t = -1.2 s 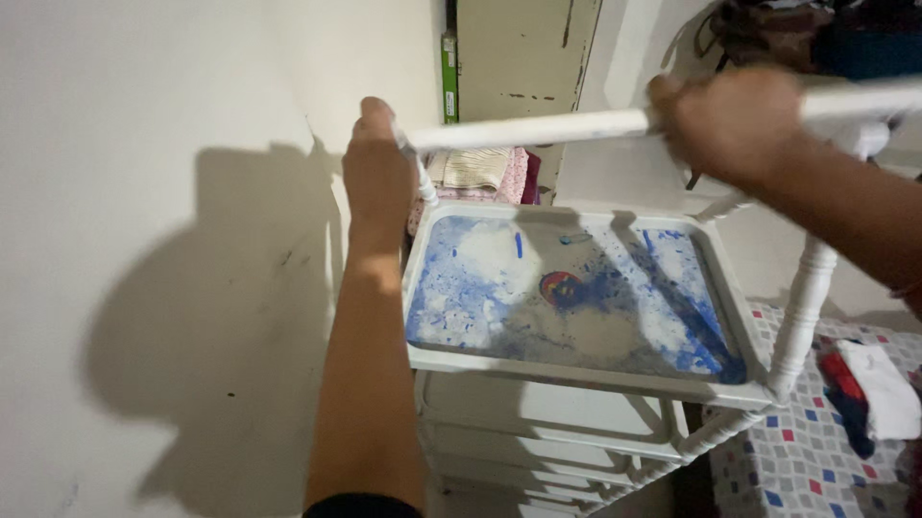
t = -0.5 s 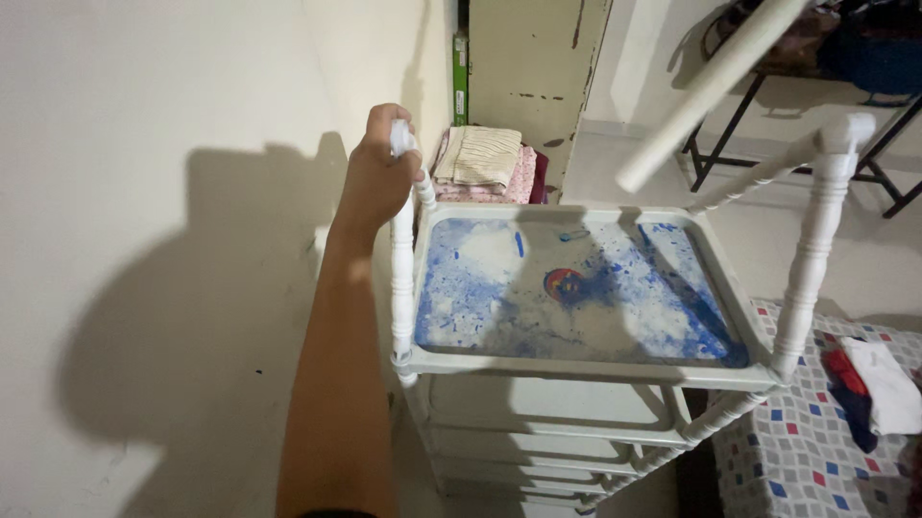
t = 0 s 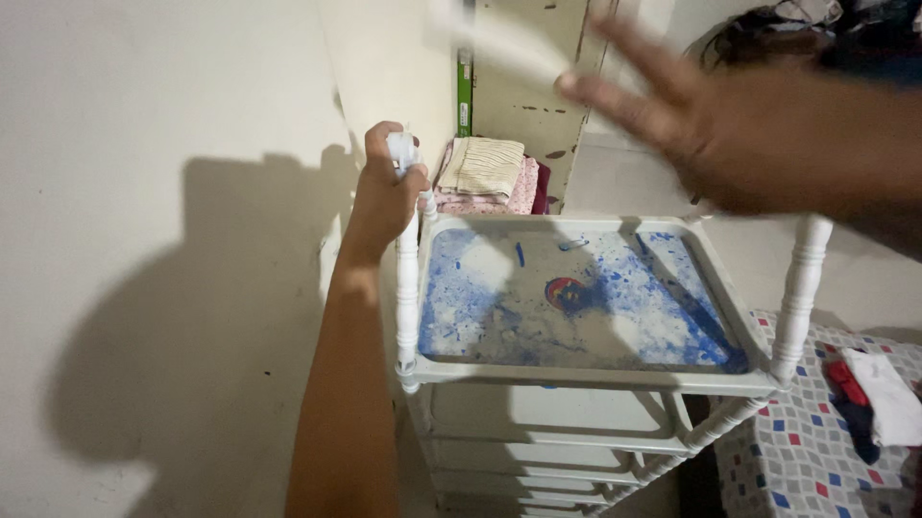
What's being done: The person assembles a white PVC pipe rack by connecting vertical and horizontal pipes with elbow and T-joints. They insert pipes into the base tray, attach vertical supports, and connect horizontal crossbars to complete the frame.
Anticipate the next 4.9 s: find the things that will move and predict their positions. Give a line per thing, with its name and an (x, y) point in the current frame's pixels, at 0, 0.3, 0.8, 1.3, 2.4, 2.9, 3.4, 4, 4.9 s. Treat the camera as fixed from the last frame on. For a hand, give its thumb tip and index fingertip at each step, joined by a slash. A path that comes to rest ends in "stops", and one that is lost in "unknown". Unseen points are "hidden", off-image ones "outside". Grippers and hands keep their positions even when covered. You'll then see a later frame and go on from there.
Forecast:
white PVC pipe: (670, 108) (666, 140) (656, 170) (654, 145) (624, 165) (628, 152) (603, 171) (560, 160) (549, 178)
white plastic tiered rack: (579, 345) (579, 342) (577, 340) (578, 337) (571, 341) (576, 338) (594, 325) (596, 308) (602, 315)
left hand: (418, 170)/(401, 126) (417, 170)/(399, 127) (408, 177)/(389, 133) (410, 185)/(393, 129) (407, 196)/(383, 141) (395, 195)/(372, 139) (448, 165)/(397, 110) (814, 152)/(777, 128) (771, 168)/(751, 154)
right hand: (654, 153)/(603, 111) (623, 143)/(550, 100) (622, 185)/(544, 135) (558, 170)/(543, 125) (539, 185)/(509, 149) (503, 176)/(493, 132) (833, 168)/outside (788, 184)/(816, 140) (776, 200)/(793, 142)

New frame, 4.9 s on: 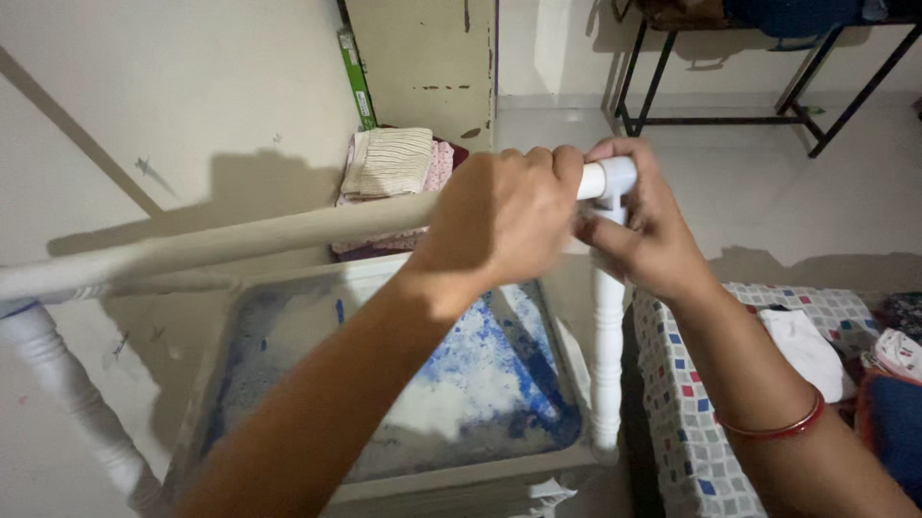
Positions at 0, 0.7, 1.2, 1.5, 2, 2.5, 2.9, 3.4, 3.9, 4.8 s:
white PVC pipe: (324, 226) (304, 227) (318, 204) (316, 193) (323, 193) (311, 213) (302, 216) (333, 200) hidden hidden
white plastic tiered rack: (389, 396) (386, 382) (393, 380) (386, 398) (383, 406) (386, 408) (385, 412) (400, 400) (388, 494) (388, 494)
left hand: (563, 194)/(543, 176) (532, 206)/(535, 178) (501, 177)/(523, 146) (550, 153)/(544, 128) (553, 151)/(545, 141) (552, 175)/(545, 157) (544, 185)/(553, 118) (177, 426)/(106, 447) (194, 494)/(63, 515) outside
right hand: (581, 228)/(592, 155) (554, 239)/(555, 150) (559, 216)/(557, 161) (571, 177)/(570, 154) (588, 177)/(594, 142) (568, 193)/(574, 142) (572, 193)/(605, 108) (585, 295)/(622, 238) (570, 328)/(637, 319) outside

